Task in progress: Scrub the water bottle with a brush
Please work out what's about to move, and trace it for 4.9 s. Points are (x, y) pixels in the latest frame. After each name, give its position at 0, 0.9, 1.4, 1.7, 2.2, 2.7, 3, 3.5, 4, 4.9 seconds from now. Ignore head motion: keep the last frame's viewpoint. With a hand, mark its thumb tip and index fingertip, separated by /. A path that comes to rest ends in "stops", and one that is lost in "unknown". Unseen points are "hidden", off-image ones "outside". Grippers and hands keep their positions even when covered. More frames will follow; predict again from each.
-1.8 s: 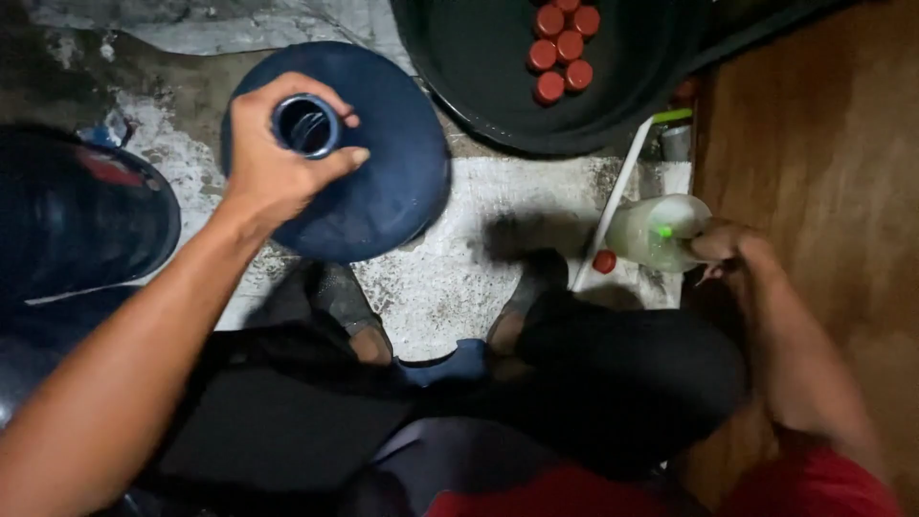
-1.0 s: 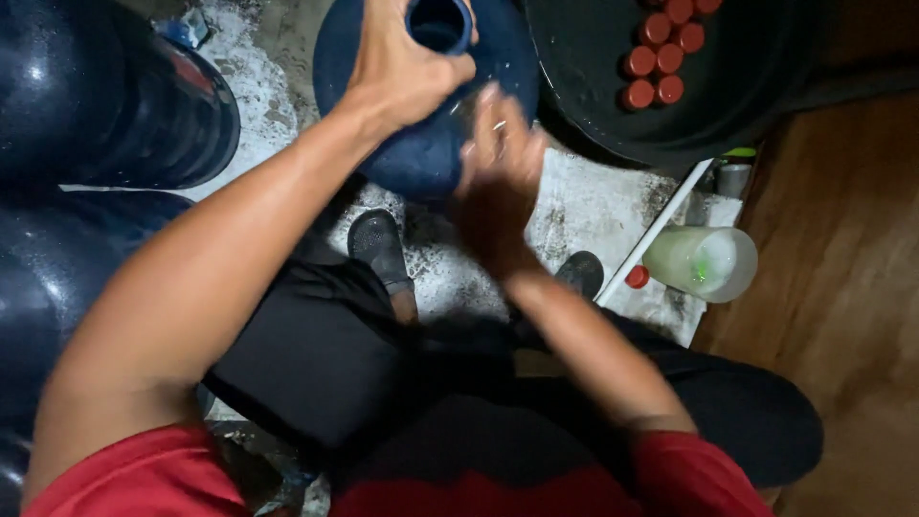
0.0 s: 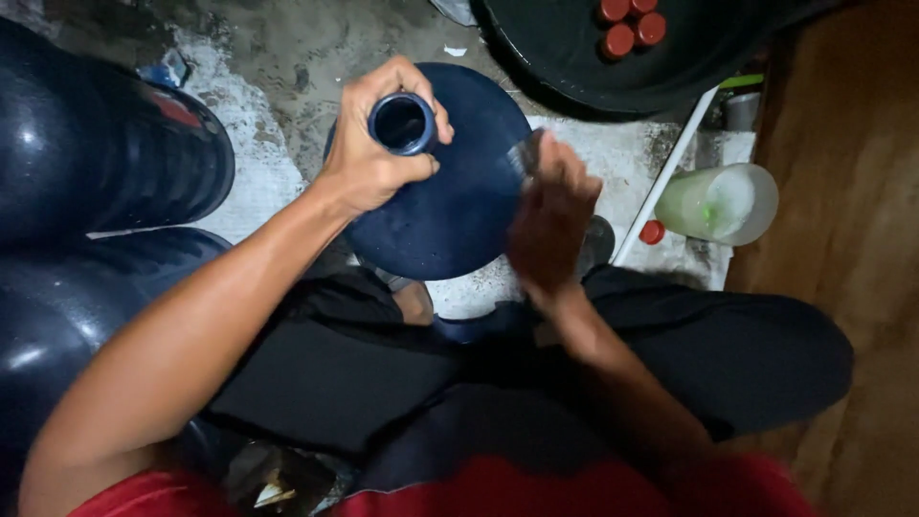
large blue water bottle: (434, 172) (458, 172) (438, 166) (452, 186) (445, 187) (448, 195) (442, 201) (447, 200) (456, 193) (457, 185)
small dark scrub brush: (527, 161) (512, 179) (497, 137) (480, 192) (507, 143) (515, 146) (472, 215) (528, 159) (485, 208) (469, 216)
left hand: (439, 160)/(427, 113) (510, 110)/(502, 83) (479, 65)/(450, 51) (493, 77)/(484, 49) (480, 53)/(443, 36) (486, 122)/(470, 96) (460, 132)/(447, 106) (472, 125)/(463, 112) (480, 120)/(472, 100) (457, 110)/(438, 85)
right hand: (539, 174)/(545, 136) (511, 206)/(523, 161) (504, 160)/(509, 111) (489, 215)/(480, 174) (515, 162)/(512, 119) (524, 161)/(519, 126) (487, 232)/(465, 205) (537, 178)/(529, 141) (491, 225)/(474, 199) (478, 240)/(444, 203)

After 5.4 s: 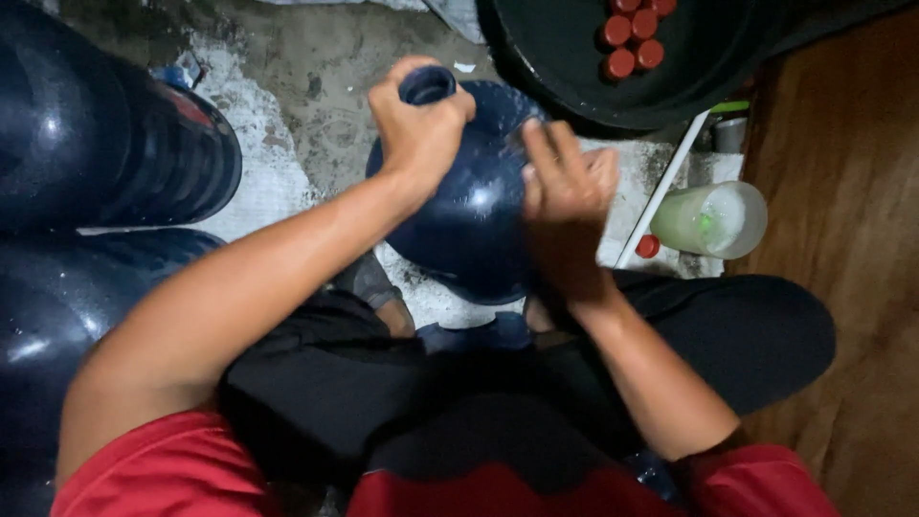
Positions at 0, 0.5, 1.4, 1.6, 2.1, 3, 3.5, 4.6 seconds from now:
large blue water bottle: (465, 184) (494, 189) (503, 187) (489, 178) (479, 174) (473, 170) (471, 170) (441, 165)
small dark scrub brush: (527, 144) (547, 154) (520, 188) (550, 172) (571, 158) (478, 233) (491, 213) (437, 236)
left hand: (468, 103)/(451, 77) (505, 165)/(492, 133) (502, 170)/(480, 146) (487, 155)/(463, 129) (485, 133)/(456, 119) (466, 124)/(442, 108) (465, 118)/(438, 107) (453, 101)/(436, 75)
right hand: (535, 170)/(529, 125) (534, 179)/(552, 130) (500, 222)/(527, 175) (537, 191)/(564, 149) (549, 186)/(582, 135) (475, 272)/(466, 219) (492, 224)/(490, 210) (434, 304)/(423, 229)

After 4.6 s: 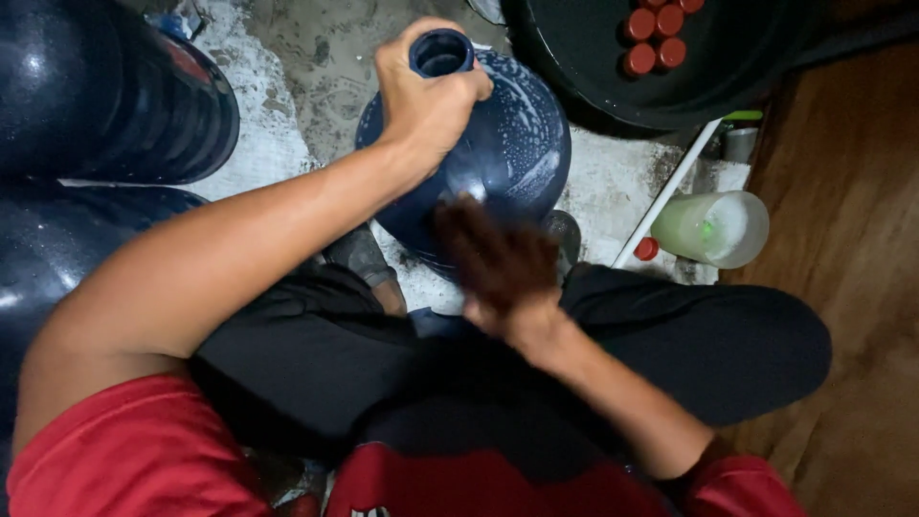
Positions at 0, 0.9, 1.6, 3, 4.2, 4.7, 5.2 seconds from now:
large blue water bottle: (465, 151) (465, 168) (479, 163) (489, 155) (476, 167) (492, 168) (496, 160)
small dark scrub brush: (457, 225) (559, 146) (547, 141) (507, 171) (569, 137) (532, 143) (507, 145)
left hand: (484, 84)/(470, 54) (502, 117)/(489, 91) (513, 111)/(482, 91) (514, 125)/(482, 113) (498, 126)/(481, 116) (515, 98)/(497, 117) (499, 83)/(484, 102)
right hand: (448, 296)/(442, 217) (544, 167)/(572, 117) (539, 174)/(563, 118) (498, 198)/(528, 151) (550, 172)/(588, 112) (523, 184)/(546, 126) (498, 181)/(537, 126)

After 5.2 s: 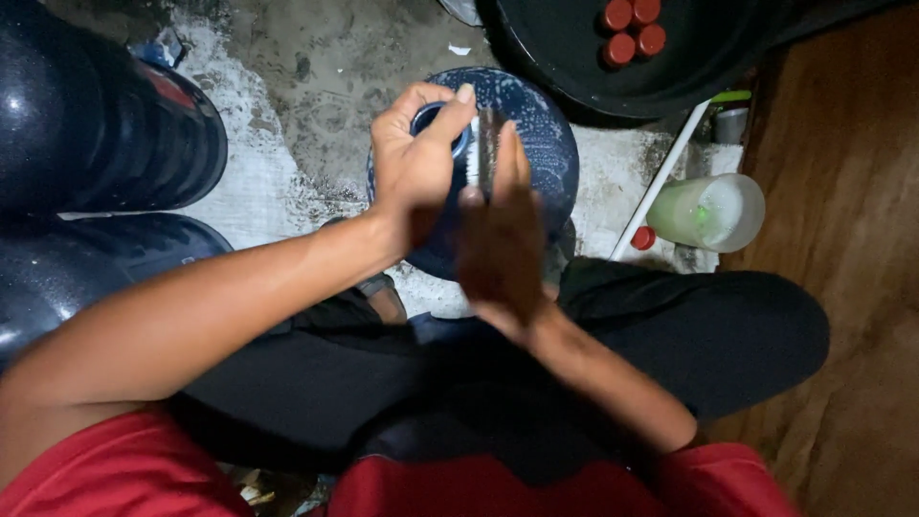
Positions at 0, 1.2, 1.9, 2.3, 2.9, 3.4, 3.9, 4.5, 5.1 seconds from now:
large blue water bottle: (474, 169) (489, 172) (470, 171) (477, 162) (467, 160) (454, 172) (459, 169) (457, 174) (455, 184)
small dark scrub brush: (484, 154) (512, 178) (539, 143) (492, 146) (442, 200) (468, 213) (505, 189) (487, 234) (541, 142)
left hand: (469, 93)/(457, 113) (498, 159)/(504, 155) (462, 120)/(453, 117) (463, 104)/(451, 103) (457, 95)/(441, 92) (444, 108)/(438, 98) (445, 109)/(441, 102) (437, 116)/(440, 100) (438, 137)/(444, 117)
right hand: (478, 190)/(512, 132) (504, 210)/(535, 162) (531, 179)/(546, 125) (486, 186)/(508, 135) (446, 222)/(420, 204) (489, 217)/(455, 216) (527, 200)/(516, 200) (487, 253)/(479, 238) (569, 165)/(542, 146)

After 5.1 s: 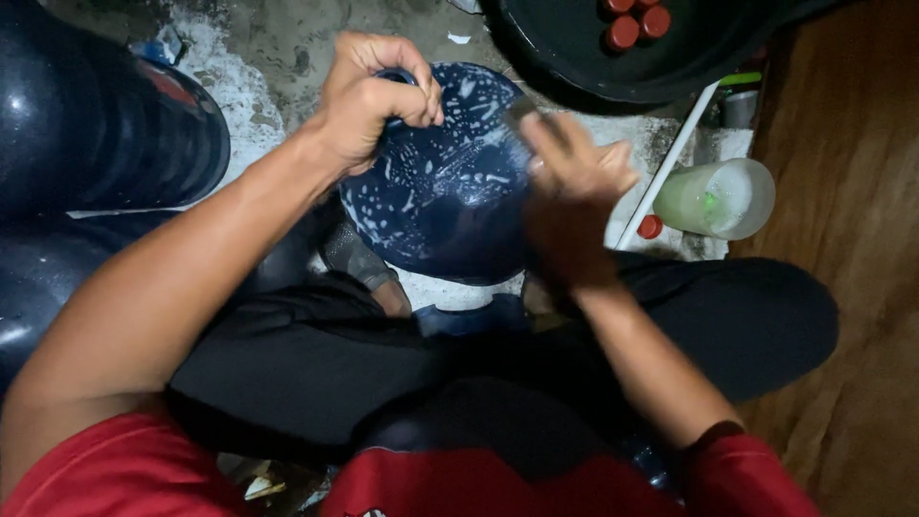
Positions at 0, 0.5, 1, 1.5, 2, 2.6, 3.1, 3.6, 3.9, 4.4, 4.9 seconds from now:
large blue water bottle: (442, 169) (422, 154) (420, 160) (407, 158) (411, 164) (401, 172) (415, 167) (411, 180) (415, 186) (411, 182) (403, 167)
small dark scrub brush: (528, 124) (513, 151) (464, 206) (456, 190) (450, 229) (496, 164) (506, 154) (448, 213) (474, 178) (480, 181) (457, 194)
left hand: (422, 121)/(428, 101) (379, 52)/(380, 24) (399, 70)/(382, 41) (402, 19)/(366, 20) (406, 82)/(387, 53) (380, 71)/(373, 44) (404, 74)/(382, 48) (401, 88)/(384, 57) (409, 107)/(398, 71) (417, 48)/(381, 66) (390, 81)/(378, 43)
right hand: (556, 146)/(530, 128) (517, 183)/(507, 165) (454, 232)/(464, 212) (442, 221)/(462, 193) (437, 263)/(454, 236) (494, 194)/(492, 165) (505, 201)/(512, 165) (453, 234)/(455, 216) (491, 197)/(479, 193) (481, 216)/(474, 182) (472, 216)/(465, 181)

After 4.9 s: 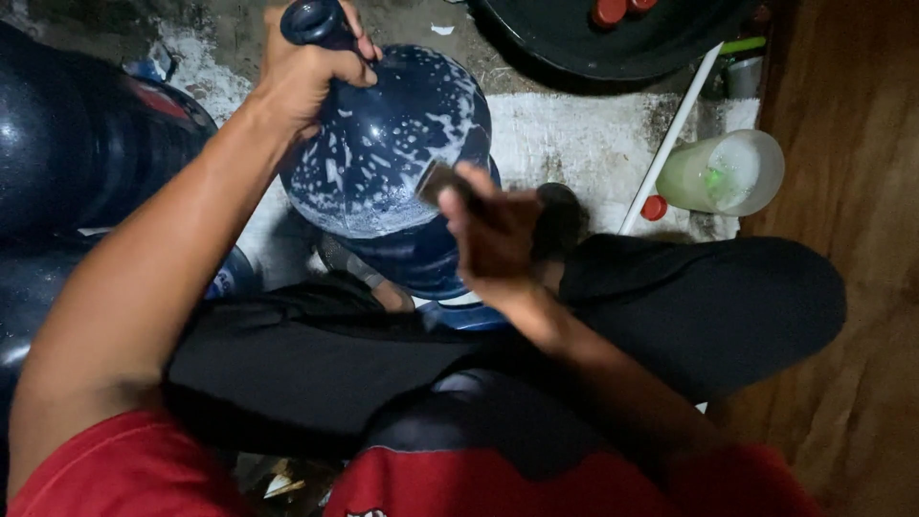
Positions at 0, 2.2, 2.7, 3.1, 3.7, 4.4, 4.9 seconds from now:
small dark scrub brush: (445, 188) (434, 182) (500, 122) (488, 133) (452, 195) (484, 133) (418, 200)
left hand: (374, 78)/(358, 41) (374, 51)/(345, 43) (370, 70)/(349, 38) (373, 73)/(355, 44) (369, 73)/(355, 55) (366, 68)/(339, 52) (369, 81)/(352, 46)
right hand: (459, 210)/(454, 174) (456, 210)/(449, 185) (501, 163)/(496, 128) (491, 174)/(484, 137) (459, 205)/(468, 187) (479, 176)/(483, 149) (438, 214)/(434, 190)

